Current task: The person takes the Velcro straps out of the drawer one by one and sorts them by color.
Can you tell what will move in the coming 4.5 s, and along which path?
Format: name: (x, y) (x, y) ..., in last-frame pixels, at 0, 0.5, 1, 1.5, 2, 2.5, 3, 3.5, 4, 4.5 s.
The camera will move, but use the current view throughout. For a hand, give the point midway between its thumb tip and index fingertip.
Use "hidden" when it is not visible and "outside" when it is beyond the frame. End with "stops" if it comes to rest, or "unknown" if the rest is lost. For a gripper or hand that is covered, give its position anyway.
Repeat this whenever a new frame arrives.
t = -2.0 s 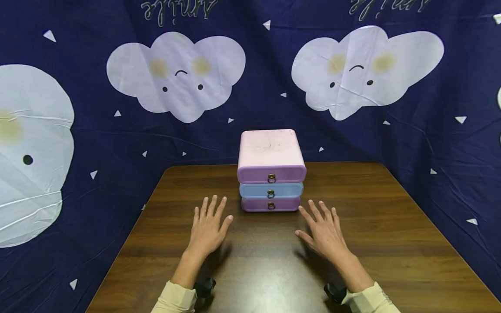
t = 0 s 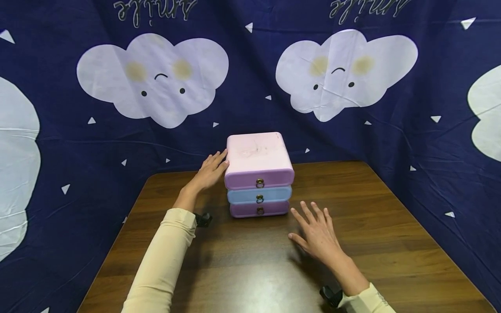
right hand: (292, 222) (292, 223) (289, 219) (278, 204) (265, 191) (259, 188) (256, 189) (256, 189) (258, 195) (258, 200)

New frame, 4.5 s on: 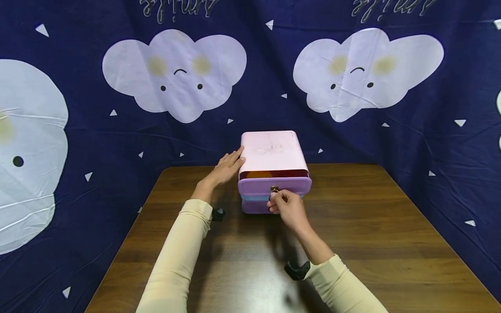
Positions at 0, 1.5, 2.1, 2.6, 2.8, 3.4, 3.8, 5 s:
purple plastic drawer with ring pull: (275, 185) (277, 204) (278, 210) (280, 215) stops
right hand: (272, 198) (276, 218) (277, 225) (278, 230) (278, 231) (285, 232) (298, 202) (293, 205)

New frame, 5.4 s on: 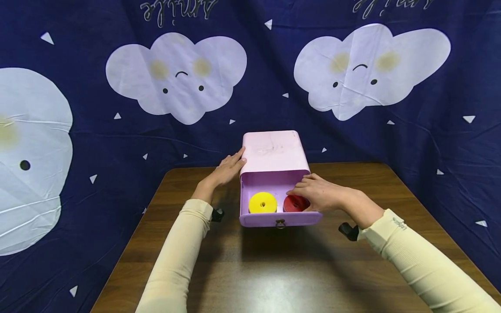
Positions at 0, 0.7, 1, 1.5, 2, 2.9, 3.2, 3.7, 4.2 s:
red Velcro strap roll: (296, 204) (296, 203) (296, 200) (302, 188) (320, 177) (328, 194) (329, 200) (326, 206) (328, 211)
right hand: (293, 207) (293, 204) (294, 199) (302, 187) (320, 176) (330, 193) (330, 200) (330, 211) (330, 217)

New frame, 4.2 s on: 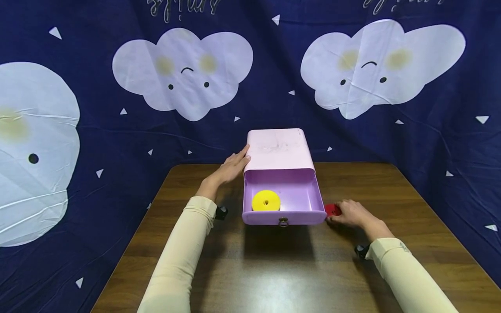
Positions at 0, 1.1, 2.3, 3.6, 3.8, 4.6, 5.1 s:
right hand: (335, 217) (332, 178) (268, 195) (266, 204) (266, 204) (267, 202) (268, 194)

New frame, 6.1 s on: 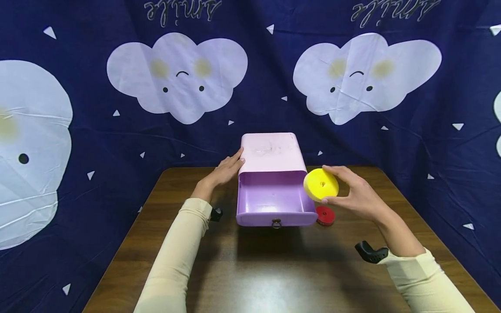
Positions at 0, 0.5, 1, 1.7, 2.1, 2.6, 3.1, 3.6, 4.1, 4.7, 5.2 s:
yellow Velcro strap roll: (321, 185) (335, 213) (331, 233) (331, 238) stops
right hand: (324, 185) (338, 213) (333, 231) (332, 237) (332, 237) (336, 225) (332, 205) (313, 213) (288, 229) (277, 236) (277, 231)

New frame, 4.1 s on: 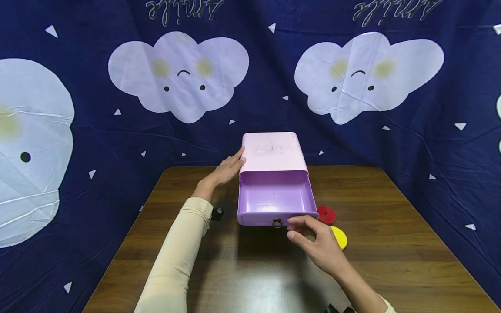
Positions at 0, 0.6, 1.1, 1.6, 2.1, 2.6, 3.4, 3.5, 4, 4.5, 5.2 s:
purple plastic drawer with ring pull: (278, 217) (278, 217) (278, 217) (278, 217) (280, 213) (277, 204) (276, 193) (276, 193) (275, 185) (275, 181) (274, 179)
right hand: (289, 229) (278, 235) (278, 231) (277, 229) (278, 222) (276, 212) (274, 200) (275, 199) (273, 193) (273, 188) (273, 183)

